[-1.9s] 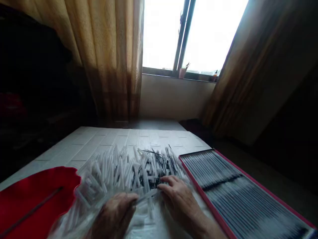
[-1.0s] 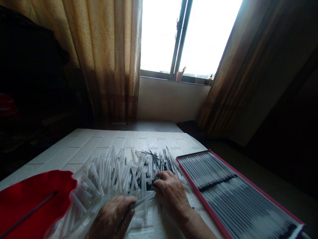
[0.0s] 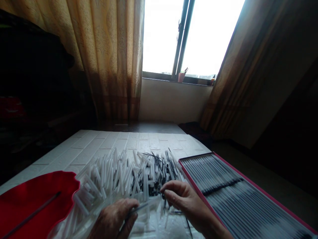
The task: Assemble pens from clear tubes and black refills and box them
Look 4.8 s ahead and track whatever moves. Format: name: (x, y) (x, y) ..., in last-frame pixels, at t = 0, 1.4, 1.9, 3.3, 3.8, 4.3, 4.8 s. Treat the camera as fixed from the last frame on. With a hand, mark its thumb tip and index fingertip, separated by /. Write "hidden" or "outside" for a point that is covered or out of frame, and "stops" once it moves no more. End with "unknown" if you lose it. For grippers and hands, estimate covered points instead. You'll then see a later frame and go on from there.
small black end plug: (162, 193) (159, 197) (159, 198) (161, 202) (158, 200) stops
right hand: (162, 193)/(160, 194) (158, 197)/(157, 197) (158, 194)/(163, 206) (160, 193)/(169, 214) (159, 201)/(157, 200) (160, 198)/(157, 199) (160, 196)/(161, 203)

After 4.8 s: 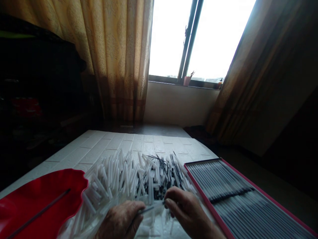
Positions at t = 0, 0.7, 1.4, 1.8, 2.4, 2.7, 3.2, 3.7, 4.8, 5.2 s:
clear pen tube: (147, 210) (147, 208) (148, 205) (147, 207) (148, 195) (140, 202) (139, 204) (143, 211) (147, 219) (148, 226)
small black end plug: (165, 203) (164, 202) (164, 199) (164, 202) (171, 198) (156, 223) hidden hidden hidden hidden
clear pen cap: hidden hidden hidden hidden hidden hidden hidden (162, 200) (159, 214) (159, 218)
left hand: (140, 216)/(146, 210) (141, 217)/(146, 208) (142, 214)/(145, 206) (140, 214)/(146, 207) (135, 195)/(136, 191) (135, 193)/(140, 195) (139, 203)/(141, 213) (144, 218)/(154, 214) (146, 227)/(155, 225) (145, 232)/(148, 237)
right hand: (166, 200)/(167, 207) (166, 204)/(165, 207) (166, 196)/(170, 212) (168, 205)/(169, 210) (171, 197)/(173, 212) (159, 230)/(156, 232) (149, 234)/(151, 233) (164, 206)/(163, 209) (158, 218)/(153, 215) (155, 218)/(159, 237)

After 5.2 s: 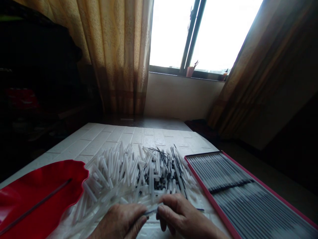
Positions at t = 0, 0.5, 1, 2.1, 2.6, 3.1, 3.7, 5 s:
clear pen tube: (148, 214) (148, 214) (148, 211) (225, 193) (237, 214) (233, 214) hidden hidden
clear pen cap: (159, 207) (158, 208) (158, 204) (227, 163) (219, 195) (217, 196) hidden hidden
right hand: (155, 207)/(159, 224) (152, 212)/(159, 229) (153, 204)/(160, 223) (219, 181)/(211, 182) (230, 215)/(216, 197) (230, 210)/(212, 193) (222, 205)/(209, 191) (202, 206)/(192, 196)

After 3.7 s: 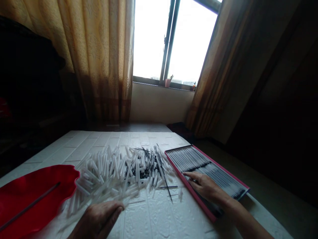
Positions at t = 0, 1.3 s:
right hand: (189, 180)/(182, 174) (174, 181)/(168, 177)

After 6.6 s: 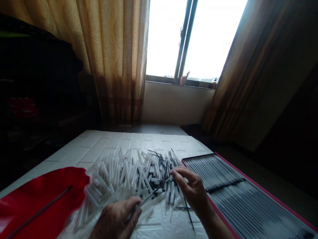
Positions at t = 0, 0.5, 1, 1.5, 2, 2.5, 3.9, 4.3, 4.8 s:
clear pen tube: (141, 204) (141, 203) (140, 204) (140, 203) (138, 198) (136, 198) (140, 201) stops
black pen refill: (158, 188) (147, 199) (141, 203) hidden hidden hidden hidden hidden hidden
small black end plug: hidden hidden hidden hidden hidden hidden (158, 188) (156, 191) (154, 193)
left hand: (140, 212)/(142, 203) (139, 209)/(143, 205) (138, 209)/(143, 206) (139, 209)/(143, 205) (135, 206)/(140, 200) (135, 205)/(139, 198) (138, 209)/(141, 204) stops
right hand: (173, 171)/(170, 176) (158, 187)/(155, 194) (154, 200)/(149, 202) (153, 208)/(148, 199) (168, 182)/(160, 182) (169, 194)/(163, 203) (160, 191)/(158, 193) (157, 193)/(154, 190) (155, 195)/(151, 194)

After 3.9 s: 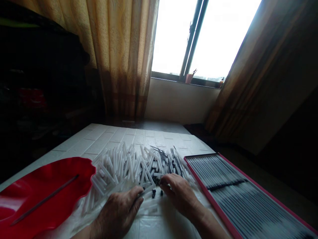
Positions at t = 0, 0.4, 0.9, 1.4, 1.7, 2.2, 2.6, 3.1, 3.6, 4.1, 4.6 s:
small black end plug: (160, 183) (159, 184) (157, 186) (157, 187) (157, 188) (155, 189) (156, 189) stops
left hand: (142, 199)/(145, 195) (142, 199)/(145, 196) (142, 199)/(146, 197) (142, 200)/(146, 198) (142, 200)/(146, 198) (142, 200)/(146, 199) (142, 201)/(146, 201) (142, 201)/(146, 202) (142, 200)/(145, 201) (142, 202)/(147, 203) (141, 201)/(145, 199)
right hand: (163, 185)/(160, 187) (160, 186)/(157, 183) (158, 189)/(155, 187) (159, 191)/(154, 190) (158, 190)/(153, 190) (158, 191)/(153, 191) (157, 189)/(156, 195) (158, 187)/(159, 198) (160, 192)/(158, 194) (158, 186)/(162, 203) (161, 192)/(158, 193)

